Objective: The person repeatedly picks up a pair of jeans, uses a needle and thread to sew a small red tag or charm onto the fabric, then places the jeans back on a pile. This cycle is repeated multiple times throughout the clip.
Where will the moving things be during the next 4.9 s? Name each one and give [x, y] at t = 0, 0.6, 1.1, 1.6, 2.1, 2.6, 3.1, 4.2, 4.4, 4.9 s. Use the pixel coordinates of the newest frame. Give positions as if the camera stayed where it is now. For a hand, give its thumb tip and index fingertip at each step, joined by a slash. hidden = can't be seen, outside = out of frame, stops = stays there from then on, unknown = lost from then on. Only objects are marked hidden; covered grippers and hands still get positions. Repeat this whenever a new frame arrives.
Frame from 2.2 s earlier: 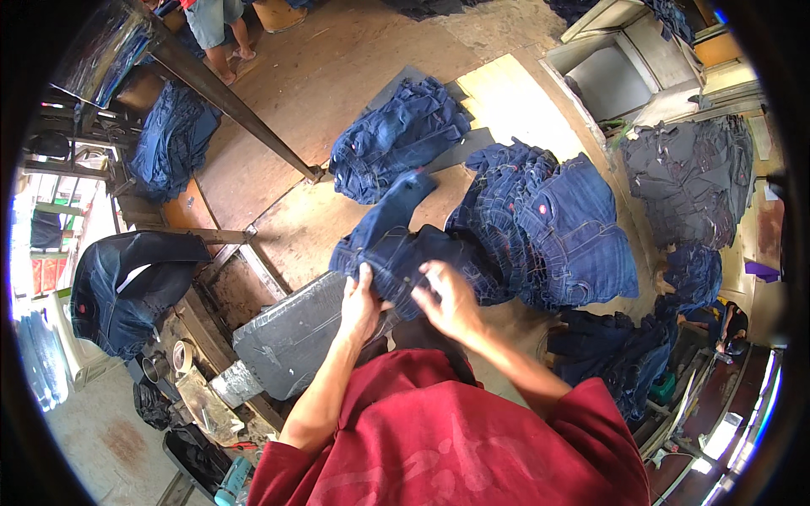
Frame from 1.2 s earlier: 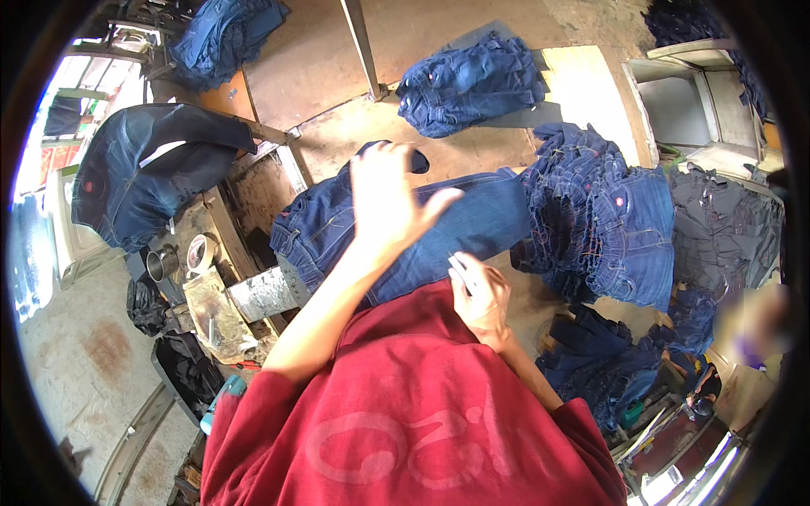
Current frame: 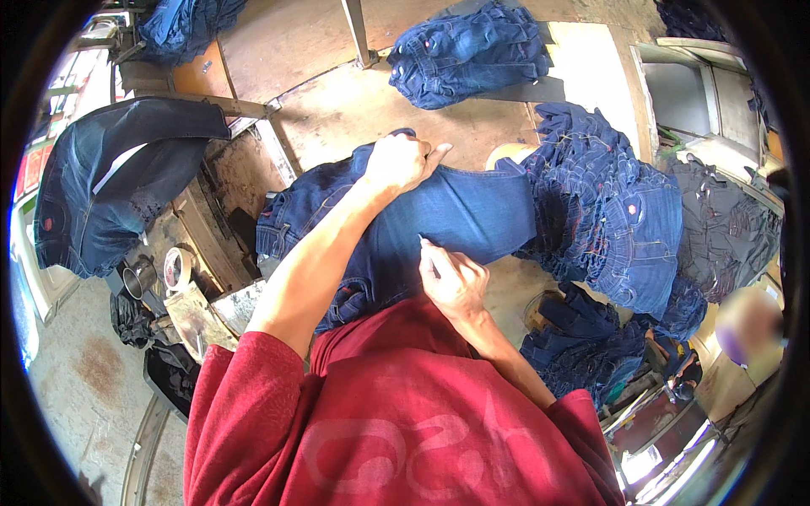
blue jeans: [405, 228] [409, 226] [410, 224] [411, 226] [410, 225] [390, 219] stops
small white-handled hand tool: [427, 245] [428, 246] [432, 250] [434, 249] [435, 253] [436, 245] [458, 234] [453, 241] [455, 244] [505, 223]
left hand: [448, 151]/[417, 162] [446, 148]/[421, 161] [444, 147]/[420, 161] [444, 147]/[420, 161] [444, 148]/[420, 162] [399, 270]/[397, 264] [429, 271]/[423, 259] [427, 269]/[429, 271] stops
right hand: [429, 254]/[427, 248] [431, 255]/[428, 248] [433, 259]/[432, 254] [435, 258]/[434, 255] [435, 257]/[437, 257] [434, 244]/[444, 239] [456, 244]/[461, 236] [452, 252]/[457, 242] [451, 253]/[457, 244] [451, 258]/[454, 249]

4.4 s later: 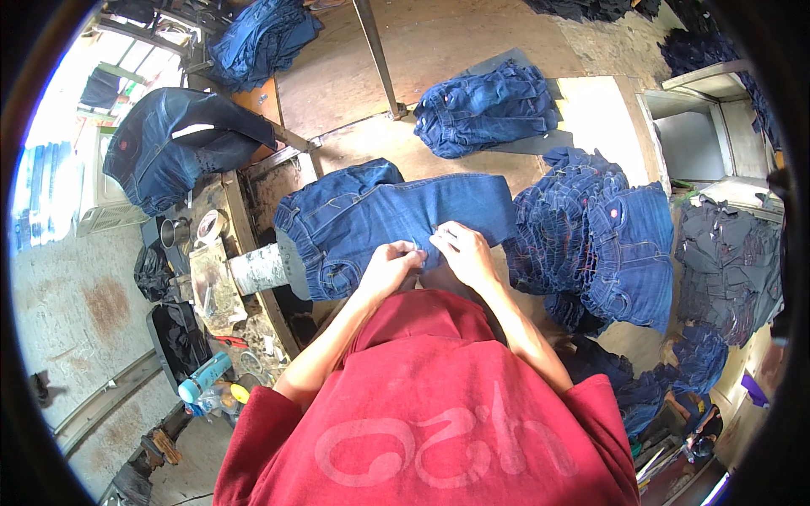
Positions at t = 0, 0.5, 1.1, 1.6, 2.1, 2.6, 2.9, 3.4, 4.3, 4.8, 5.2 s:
blue jeans: [386, 220] [386, 221] [381, 238] [389, 226] [465, 206] [487, 91] [485, 108] stops
blue jeans: [630, 253] [630, 253] [630, 253] [630, 253] [630, 253] [636, 255] [636, 253] [705, 210] [452, 223] [420, 224] [465, 213]
small white-handled hand tool: [438, 231] [489, 227] [533, 224] [527, 214] [567, 238] [616, 270] [670, 257] [763, 228] hidden hidden [630, 233]
left hand: [416, 253]/[418, 257] [414, 256]/[416, 260] [328, 270]/[312, 270] [358, 219]/[349, 208] [487, 161]/[494, 158] [507, 55]/[515, 64] [421, 104]/[414, 104] [546, 121]/[544, 123] [407, 197]/[406, 197] [309, 209]/[288, 210] [494, 260]/[503, 216]
right hand: [433, 237]/[440, 234] [432, 240]/[437, 236] [512, 212]/[520, 226] [511, 205]/[515, 212] [555, 238]/[561, 247] [595, 275]/[624, 270] [618, 276]/[629, 270] [753, 206]/[755, 206] [420, 294]/[434, 277] [541, 210]/[508, 207] [614, 202]/[615, 225]

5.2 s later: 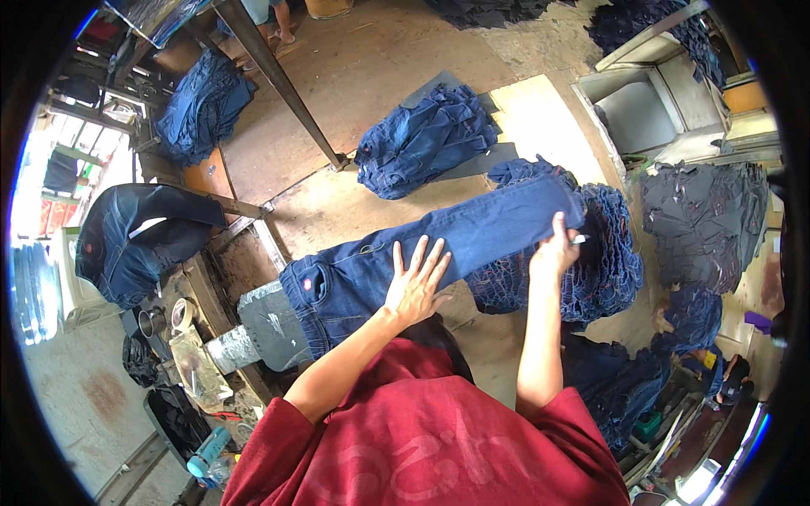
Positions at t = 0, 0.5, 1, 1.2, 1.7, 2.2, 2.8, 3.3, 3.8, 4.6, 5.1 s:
blue jeans: [411, 259] [380, 269] [400, 267] [383, 279] [378, 297] [365, 297] [368, 300] [372, 298] stops
small white-handled hand tool: [578, 239] [313, 300] [557, 232] [561, 224] [416, 287] [392, 256] [396, 261] [402, 273] [397, 261] [404, 266] [405, 261]
left hand: [447, 299]/[447, 256] [461, 298]/[463, 268] [381, 294]/[358, 257] [336, 309]/[307, 269] [430, 241]/[394, 215] [423, 210]/[398, 223] [420, 210]/[403, 226] stops
right hand: [555, 213]/[562, 235] [320, 307]/[317, 298] [490, 218]/[509, 222] [542, 223]/[549, 230] [416, 294]/[419, 280] [395, 265]/[393, 256] [399, 272]/[399, 264] [401, 274]/[401, 272] [400, 266]/[400, 265] [405, 269]/[406, 271] [406, 266]/[407, 267]

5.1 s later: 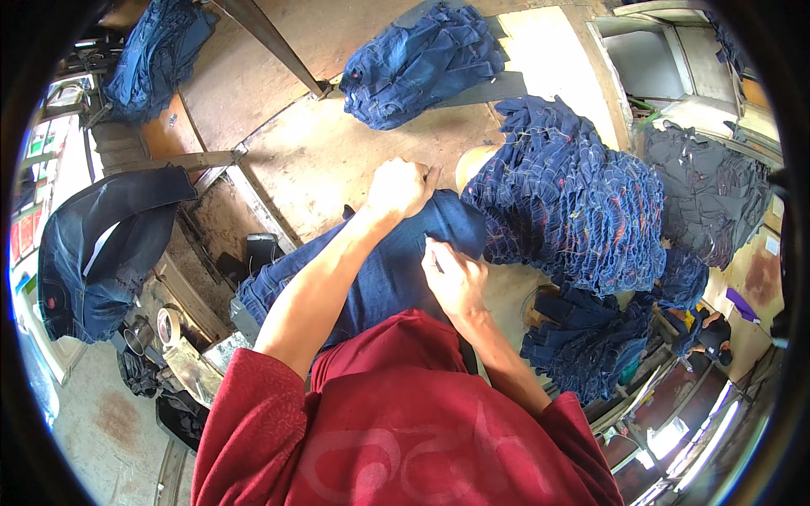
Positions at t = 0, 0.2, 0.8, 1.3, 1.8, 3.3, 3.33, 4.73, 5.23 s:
blue jeans: [387, 272] [386, 274] [379, 272] [354, 282] [346, 280] [347, 273] stops
small white-handled hand tool: [429, 242] [426, 245] [486, 236] [364, 294] [331, 299] [330, 279] [332, 281] [336, 287] [334, 288]
left hand: [439, 169]/[420, 184] [438, 169]/[419, 185] [427, 186]/[400, 188] [322, 272]/[316, 245] [326, 272]/[324, 249] [325, 260]/[317, 248] [325, 259]/[317, 248] [323, 252]/[318, 244] [324, 252]/[318, 245]
right hand: [430, 247]/[431, 249] [429, 251]/[429, 252] [484, 246]/[486, 237] [374, 301]/[371, 290] [339, 308]/[335, 299] [334, 289]/[334, 285] [334, 290]/[334, 286] [336, 295]/[336, 293] [338, 296]/[335, 292]

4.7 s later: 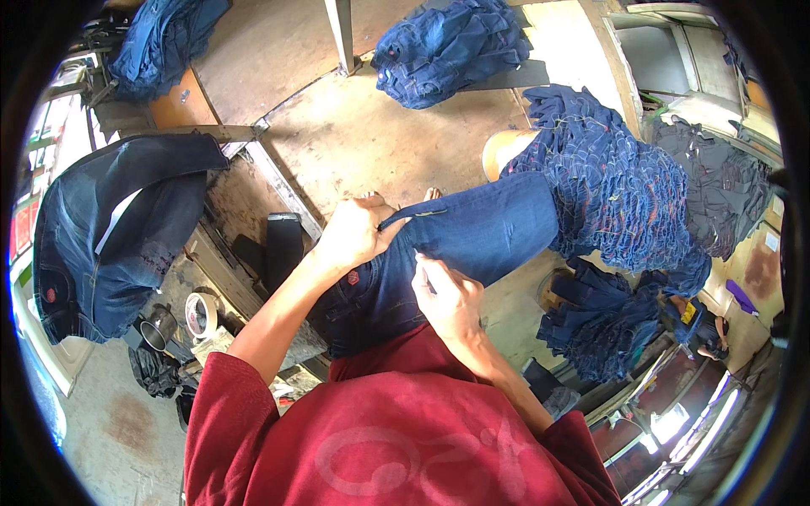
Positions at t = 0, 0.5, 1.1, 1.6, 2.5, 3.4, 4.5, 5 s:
blue jeans: [434, 243] [434, 244] [434, 245] [435, 244] [426, 256] [439, 258] [438, 269] [442, 274]
small white-handled hand tool: [420, 258] [416, 259] [423, 263] [425, 254] [490, 268] [477, 309] [472, 318] [451, 319]
left hand: [404, 222]/[397, 213] [405, 221]/[396, 214] [404, 221]/[394, 216] [403, 220]/[395, 213] [343, 314]/[319, 311] [387, 311]/[400, 289] [400, 318]/[413, 305] [394, 322]/[401, 302]
right hand: [419, 267]/[421, 265] [420, 268]/[419, 264] [423, 269]/[423, 262] [427, 265]/[427, 260] [491, 278]/[489, 265] [481, 316]/[476, 304] [474, 325]/[471, 312] [455, 318]/[461, 318]

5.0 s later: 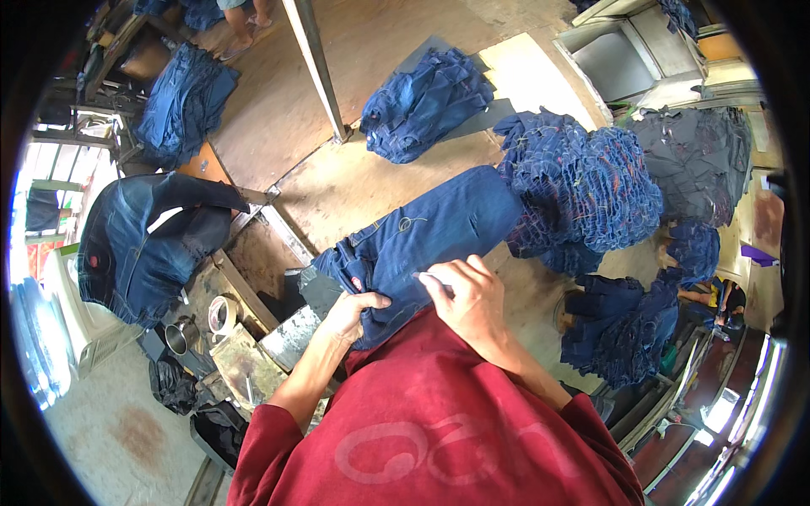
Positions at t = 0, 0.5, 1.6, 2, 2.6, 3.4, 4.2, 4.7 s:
blue jeans: [415, 249] [414, 247] [413, 245] [411, 247] [420, 245] [449, 224] [461, 216] [463, 214]
small white-handled hand tool: [425, 280] [430, 270] [418, 267] [412, 263] [483, 204] [489, 206] [476, 251] [486, 246]
left hand: [385, 303]/[390, 286] [385, 302]/[393, 291] [387, 303]/[393, 284] [384, 307]/[391, 283] [384, 249]/[362, 253] [461, 252]/[440, 246] [454, 266]/[458, 245] [461, 243]/[465, 241]
right hand: [429, 278]/[434, 278] [427, 273]/[438, 274] [421, 259]/[426, 259] [420, 267]/[420, 262] [482, 201]/[477, 208] [489, 198]/[478, 212] [483, 258]/[482, 239] [497, 257]/[491, 242]

